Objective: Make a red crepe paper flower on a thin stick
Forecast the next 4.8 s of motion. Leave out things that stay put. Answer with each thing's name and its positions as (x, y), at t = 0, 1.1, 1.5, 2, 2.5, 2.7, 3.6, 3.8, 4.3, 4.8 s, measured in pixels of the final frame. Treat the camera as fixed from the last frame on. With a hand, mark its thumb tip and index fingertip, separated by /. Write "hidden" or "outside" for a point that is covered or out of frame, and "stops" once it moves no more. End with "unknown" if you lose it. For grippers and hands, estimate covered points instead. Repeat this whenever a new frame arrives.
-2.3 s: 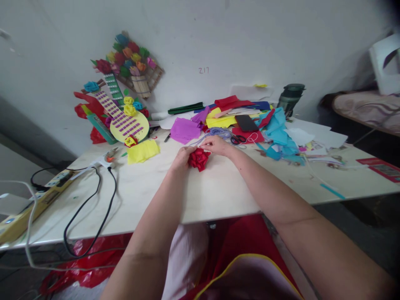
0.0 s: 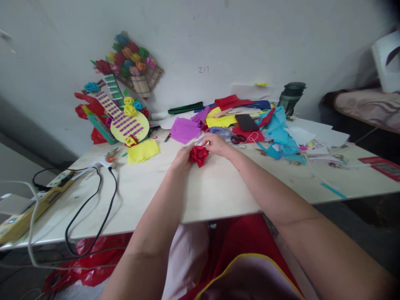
left hand: (195, 143)/(196, 147) (196, 142)/(197, 149) (195, 141)/(197, 147) (196, 141)/(197, 147) (189, 140)/(197, 144) (191, 144)/(197, 144) (197, 150)/(199, 143) stops
right hand: (203, 147)/(202, 148) (204, 145)/(205, 148) (205, 145)/(205, 148) (205, 144)/(204, 148) (204, 144)/(201, 145) (205, 143)/(201, 144) (205, 142)/(201, 143) (205, 142)/(201, 142) (206, 143)/(202, 143) (203, 142)/(198, 141)

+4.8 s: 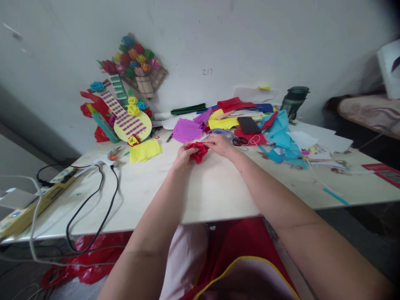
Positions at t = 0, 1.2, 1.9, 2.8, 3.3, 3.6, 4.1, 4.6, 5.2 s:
red crepe paper flower: (199, 152) (203, 158) (205, 159) (200, 158) stops
left hand: (199, 149)/(195, 144) (203, 157)/(203, 143) (201, 150)/(206, 146) (199, 150)/(199, 150) (200, 150)/(199, 151) (201, 150)/(201, 150) (200, 149)/(202, 151) (199, 149)/(199, 150) (199, 149)/(199, 150)
right hand: (205, 144)/(200, 142) (206, 144)/(206, 145) (206, 148)/(207, 151) (206, 141)/(210, 146) (206, 146)/(202, 145) (206, 148)/(200, 146) (206, 149)/(199, 149) stops

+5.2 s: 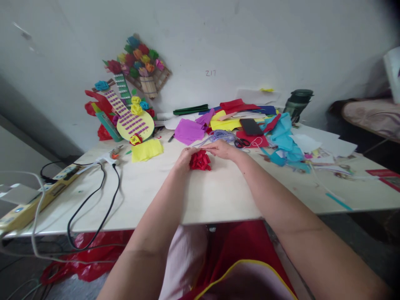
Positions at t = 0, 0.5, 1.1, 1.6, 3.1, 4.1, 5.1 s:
right hand: (206, 150)/(199, 149) (204, 150)/(201, 152) (205, 148)/(210, 155) (204, 149)/(206, 153) (207, 152)/(207, 153) (206, 153)/(206, 153) (206, 151)/(213, 156)

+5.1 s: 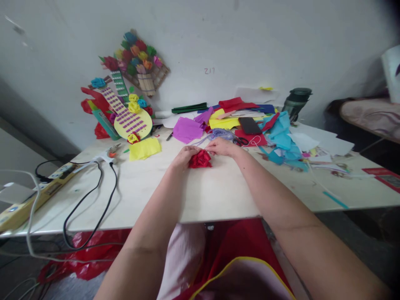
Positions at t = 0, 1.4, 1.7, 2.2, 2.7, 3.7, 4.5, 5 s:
red crepe paper flower: (201, 159) (201, 157) (200, 157) (200, 157) (200, 154) (195, 151) (192, 146) (198, 147)
thin wooden stick: (204, 149) (204, 148) (203, 148) (202, 147) (204, 146) (225, 142) (207, 135) (209, 131)
left hand: (202, 151)/(200, 151) (203, 146)/(199, 151) (203, 147)/(199, 151) (200, 148)/(198, 148) (201, 155)/(199, 141) (199, 151)/(194, 143) (193, 145)/(188, 138) (195, 143)/(193, 136)
right hand: (205, 150)/(211, 155) (205, 149)/(204, 149) (205, 149)/(204, 149) (204, 148)/(202, 148) (205, 146)/(202, 146) (206, 144)/(204, 142) (203, 145)/(204, 148) (206, 143)/(205, 142)

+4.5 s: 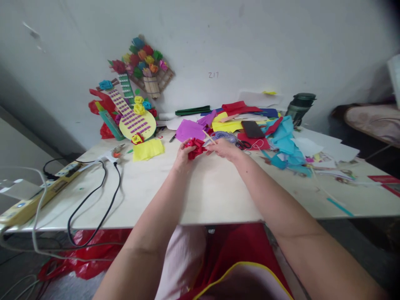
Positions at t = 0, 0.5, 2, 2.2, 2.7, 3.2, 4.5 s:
red crepe paper flower: (195, 148) (201, 149) (204, 155) (204, 155) (204, 156) (203, 157) (203, 162)
thin wooden stick: (210, 137) (212, 134) (209, 139) (208, 141) (207, 145) (207, 146) (206, 150)
left hand: (196, 147)/(191, 140) (198, 145)/(196, 139) (205, 154)/(203, 146) (205, 155)/(203, 146) (205, 155)/(203, 147) (200, 146)/(201, 148) (204, 151)/(201, 154)
right hand: (205, 148)/(206, 150) (208, 145)/(208, 144) (211, 140)/(211, 146) (210, 144)/(207, 143) (209, 148)/(205, 145) (209, 149)/(202, 147) (206, 151)/(202, 154)

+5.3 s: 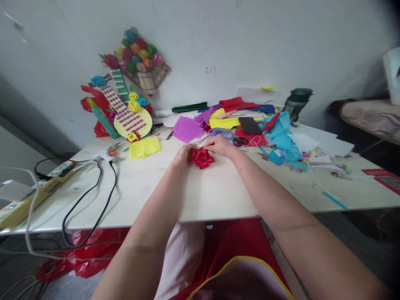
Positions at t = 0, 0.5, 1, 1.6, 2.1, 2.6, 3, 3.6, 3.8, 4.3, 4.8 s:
red crepe paper flower: (202, 158) (202, 157) (203, 158) (203, 158) (202, 155) (202, 153) (201, 151) (199, 150) (198, 150) stops
thin wooden stick: (204, 148) (204, 147) (204, 147) (206, 148) (210, 145) (224, 142) (225, 141) (229, 138) (230, 138) (212, 137) (209, 140)
left hand: (196, 145)/(198, 148) (201, 145)/(198, 151) (202, 148)/(198, 152) (201, 151)/(200, 152) (198, 144)/(199, 148) (204, 152)/(201, 146) (203, 151)/(200, 147) (200, 150)/(198, 146) (200, 149)/(197, 145) (196, 144)/(191, 138) (196, 145)/(192, 138)
right hand: (203, 148)/(201, 149) (204, 148)/(204, 149) (205, 149)/(203, 150) (206, 149)/(202, 154) (205, 146)/(201, 147) (205, 144)/(201, 144) (205, 143)/(200, 143) (206, 142)/(201, 141) (209, 141)/(205, 139) (208, 141)/(208, 143) (202, 142)/(207, 146)

